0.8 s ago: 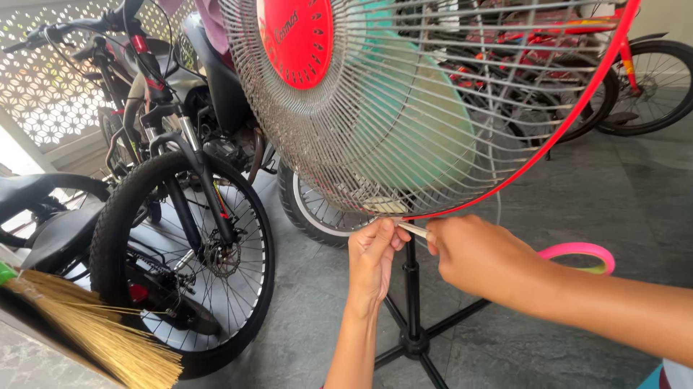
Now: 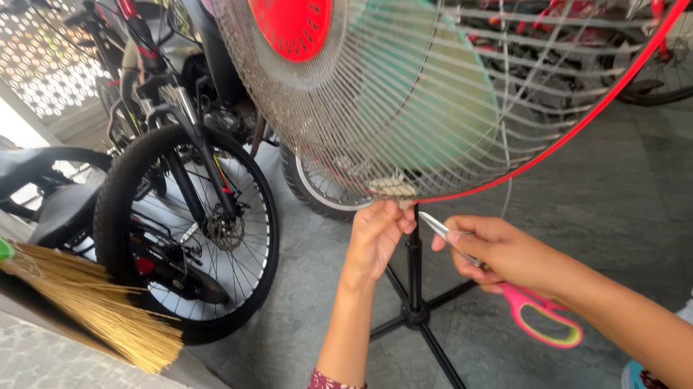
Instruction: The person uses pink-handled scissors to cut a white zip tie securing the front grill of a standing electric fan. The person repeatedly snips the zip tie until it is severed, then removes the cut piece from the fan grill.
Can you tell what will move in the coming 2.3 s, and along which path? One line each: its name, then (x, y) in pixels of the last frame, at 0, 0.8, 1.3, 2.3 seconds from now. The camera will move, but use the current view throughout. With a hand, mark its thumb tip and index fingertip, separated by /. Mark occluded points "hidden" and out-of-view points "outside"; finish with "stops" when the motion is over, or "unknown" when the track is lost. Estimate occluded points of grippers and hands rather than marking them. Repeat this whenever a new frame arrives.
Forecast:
pink-handled scissors: (509, 290) (569, 300) (556, 267) (547, 211)
standing fan with red-rimmed wire grill: (417, 86) (432, 110) (424, 112) (435, 99)
left hand: (389, 206)/(403, 209) (498, 200)/(496, 202) (468, 207)/(471, 201) (409, 173)/(323, 145)
right hand: (450, 237)/(440, 254) (532, 241)/(523, 252) (532, 212)/(528, 206) (666, 85)/(551, 129)

